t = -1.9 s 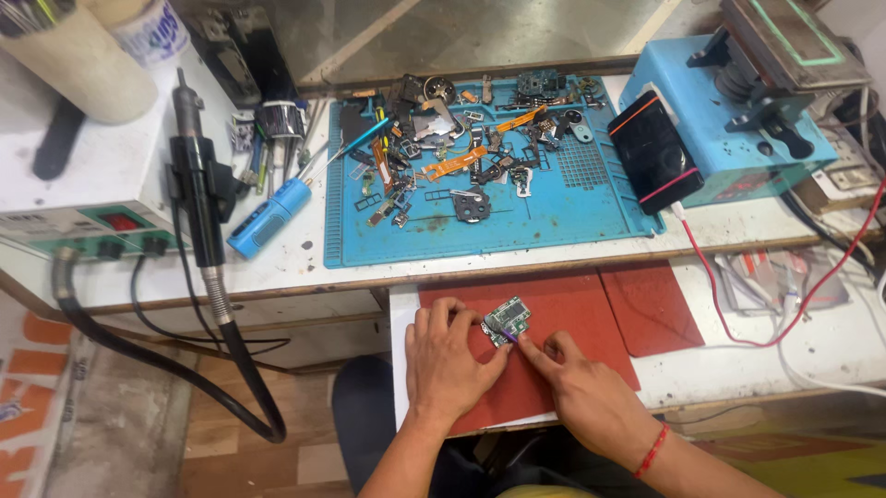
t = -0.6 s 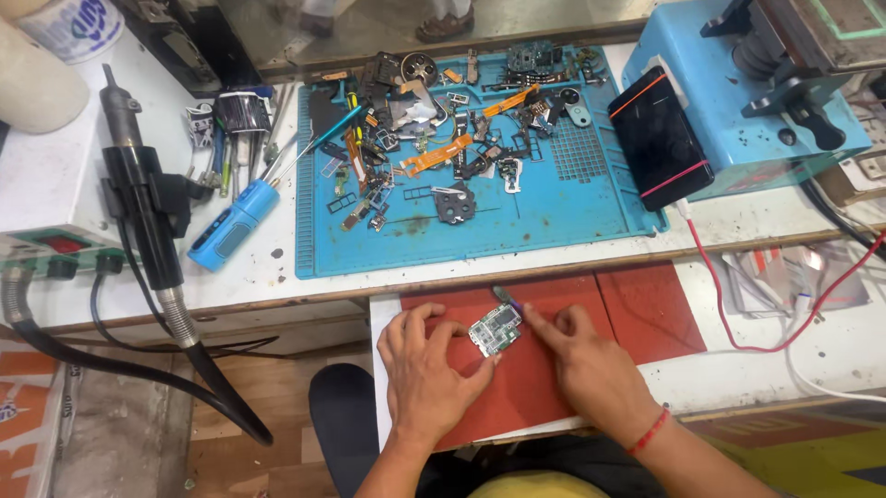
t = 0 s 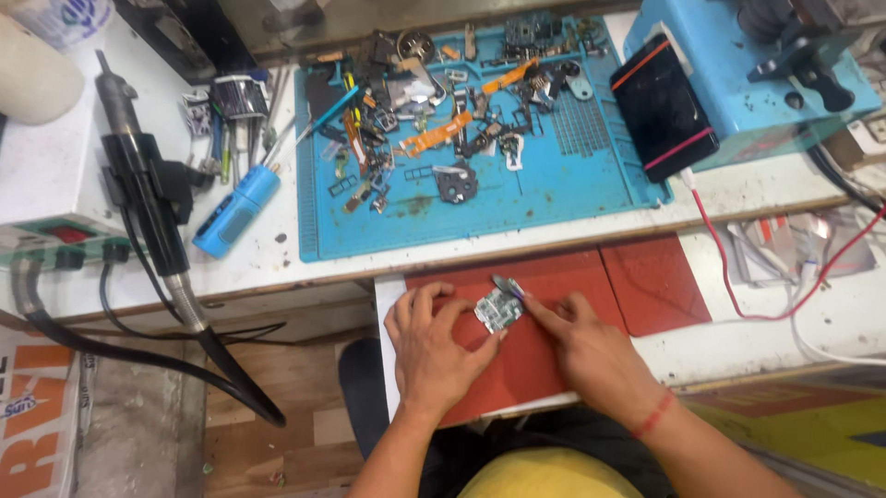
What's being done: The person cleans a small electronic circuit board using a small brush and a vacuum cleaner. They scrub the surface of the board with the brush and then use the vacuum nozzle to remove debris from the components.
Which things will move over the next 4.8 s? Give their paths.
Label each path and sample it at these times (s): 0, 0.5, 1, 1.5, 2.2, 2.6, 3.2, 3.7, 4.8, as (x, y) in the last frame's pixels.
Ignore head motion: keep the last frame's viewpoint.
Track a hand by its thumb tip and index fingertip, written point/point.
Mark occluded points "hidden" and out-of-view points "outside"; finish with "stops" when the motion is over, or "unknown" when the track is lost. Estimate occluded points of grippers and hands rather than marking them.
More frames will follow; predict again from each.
purple and teal toothbrush: (525, 299) (514, 327) (531, 337) (517, 315) (532, 304) (515, 328) (534, 304) (502, 324) (530, 298)
left hand: (497, 338)/(470, 313) (499, 339)/(470, 310) (503, 345)/(473, 308) (497, 337)/(472, 304) (501, 345)/(472, 316) (502, 337)/(474, 308) (500, 334)/(476, 307) (497, 339)/(469, 294) (499, 337)/(471, 308)
right hand: (567, 339)/(531, 293) (570, 365)/(519, 323) (578, 369)/(521, 316) (559, 352)/(517, 310) (568, 341)/(536, 301) (567, 362)/(519, 319) (575, 340)/(536, 295) (563, 364)/(511, 316) (570, 334)/(534, 293)

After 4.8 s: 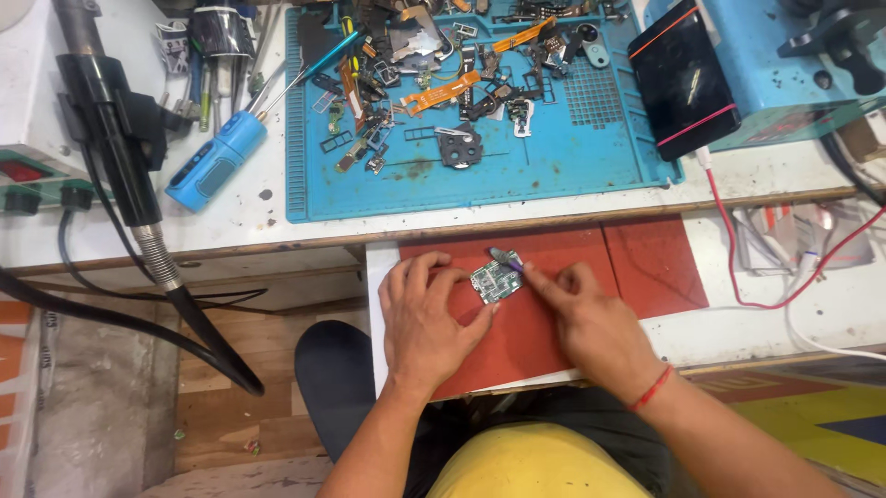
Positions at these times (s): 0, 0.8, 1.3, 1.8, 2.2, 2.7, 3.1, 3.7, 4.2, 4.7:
purple and teal toothbrush: (525, 271) (517, 305) (527, 276) (509, 333) (514, 357) (472, 310) (468, 316) (494, 337) (487, 322) (505, 327)
small green circuit board: (496, 279) (499, 276) (501, 275) (496, 279) (496, 279) (495, 283) (504, 295) (509, 293) stops
left hand: (491, 311)/(464, 280) (493, 310)/(461, 262) (494, 308)/(461, 265) (510, 345)/(511, 322) (503, 361)/(524, 364) (470, 334)/(469, 316) (471, 346)/(465, 330) (500, 373)/(492, 343) (484, 358)/(480, 329) (495, 367)/(500, 330)
right hand: (564, 309)/(530, 267) (571, 337)/(512, 290) (569, 315)/(530, 269) (530, 362)/(517, 325) (532, 333)/(517, 293) (512, 297)/(512, 253) (532, 305)/(520, 269) (535, 295)/(524, 268) stops

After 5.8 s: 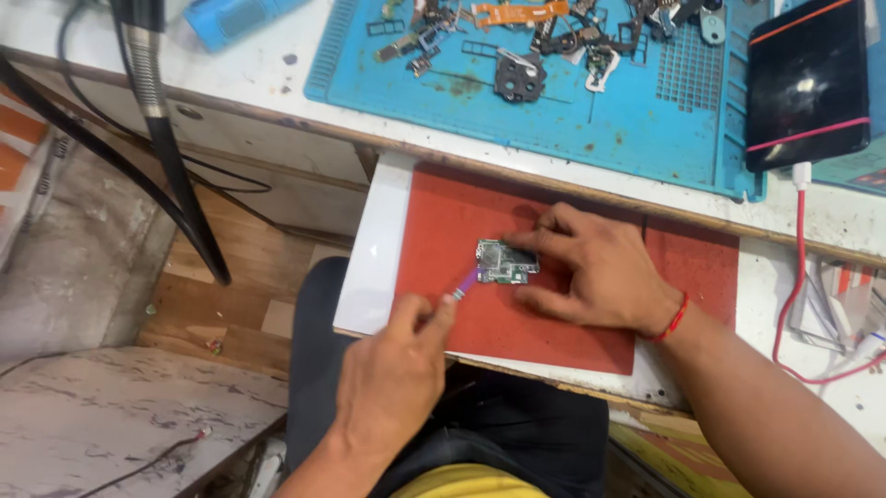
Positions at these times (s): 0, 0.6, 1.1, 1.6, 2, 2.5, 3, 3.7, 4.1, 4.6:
purple and teal toothbrush: (457, 295) (477, 312) (494, 295) (501, 309) (497, 278) (498, 317) (479, 315) (462, 314) (471, 327) (478, 328)
left hand: (441, 333)/(452, 301) (455, 349)/(468, 314) (468, 333)/(486, 297) (479, 355)/(490, 308) (475, 323)/(483, 281) (475, 369)/(487, 315) (446, 361)/(471, 315) (442, 363)/(452, 315) (454, 372)/(459, 325) (460, 369)/(471, 329)
right hand: (526, 298)/(518, 243) (540, 279)/(524, 244) (542, 274)/(537, 240) (544, 281)/(536, 246) (546, 276)/(540, 220) (547, 279)/(536, 236) (548, 290)/(524, 241) (524, 282)/(514, 240) (522, 289)/(513, 246) (522, 293)/(514, 247)

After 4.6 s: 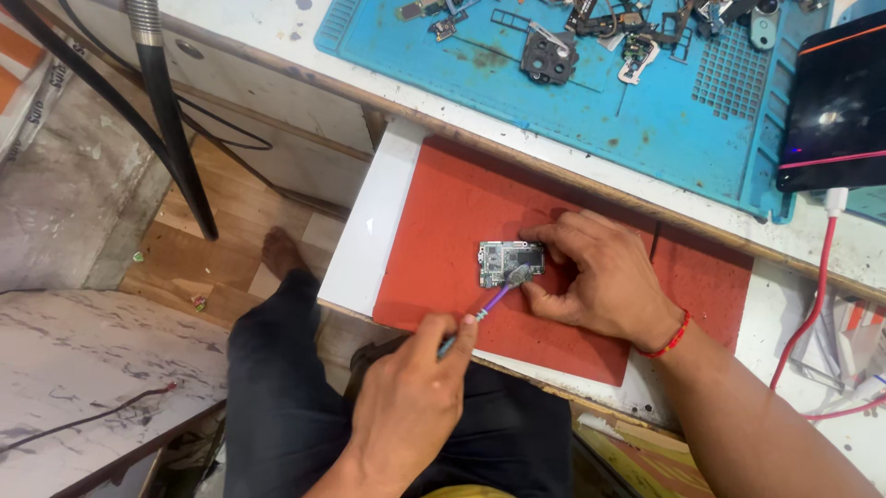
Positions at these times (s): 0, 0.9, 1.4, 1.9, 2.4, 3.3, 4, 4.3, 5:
purple and teal toothbrush: (480, 315) (477, 301) (471, 304) (470, 307) (462, 292) (489, 314) (478, 315) (471, 302) (467, 296)
left hand: (456, 354)/(473, 315) (447, 344)/(468, 302) (439, 344)/(456, 306) (435, 351)/(454, 308) (432, 337)/(446, 297) (459, 364)/(477, 314) (446, 361)/(465, 314) (432, 346)/(452, 306) (431, 343)/(447, 300)

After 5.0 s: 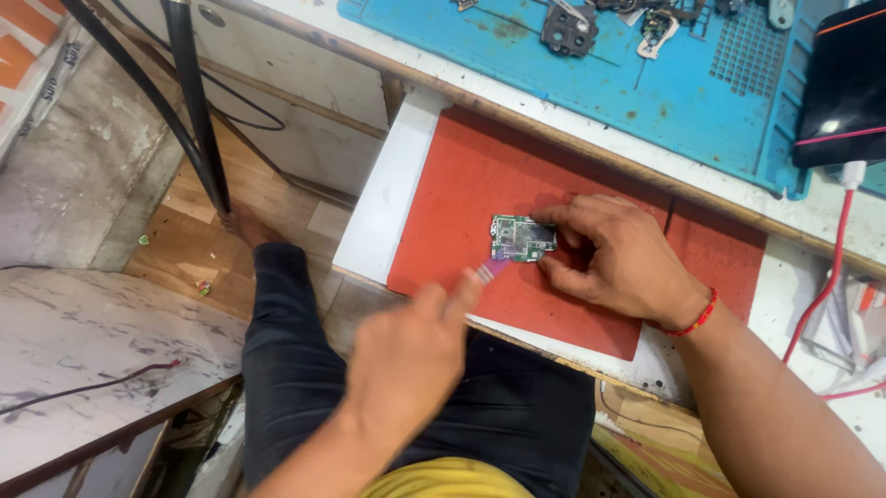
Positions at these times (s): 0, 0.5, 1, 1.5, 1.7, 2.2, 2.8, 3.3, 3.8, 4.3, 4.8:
purple and teal toothbrush: (485, 274) (479, 269) (481, 273) (473, 266) (503, 292) (497, 292) (473, 267) (470, 266) (459, 261) stops
left hand: (448, 320)/(465, 278) (445, 318)/(459, 276) (452, 315)/(465, 277) (438, 318)/(455, 272) (466, 342)/(487, 291) (461, 340)/(483, 290) (451, 309)/(457, 274) (449, 307)/(457, 274) (439, 302)/(448, 267) (448, 296)/(452, 265) (439, 302)/(450, 267)

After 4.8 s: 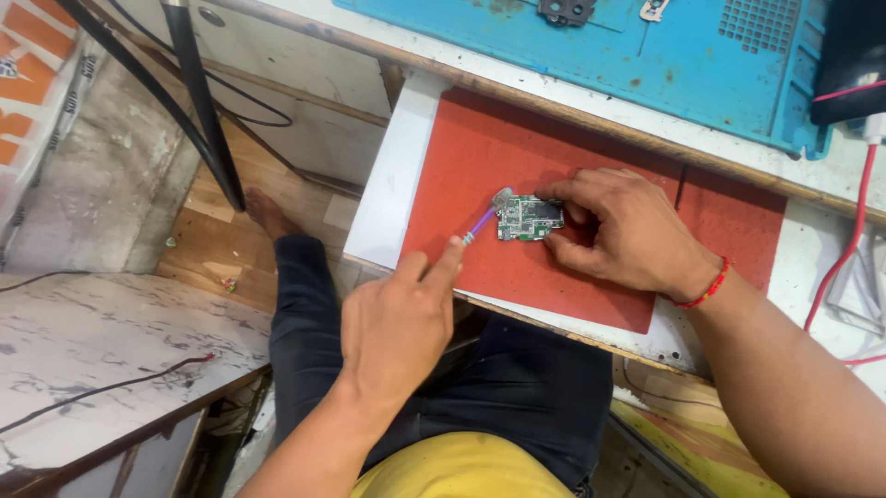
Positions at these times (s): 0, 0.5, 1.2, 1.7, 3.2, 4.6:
purple and teal toothbrush: (467, 239) (481, 247) (505, 277) (503, 272) (506, 272) (490, 278)
left hand: (445, 283)/(454, 247) (464, 285)/(469, 254) (475, 327)/(495, 281) (473, 315)/(494, 272) (470, 320)/(495, 273) (457, 320)/(477, 274)

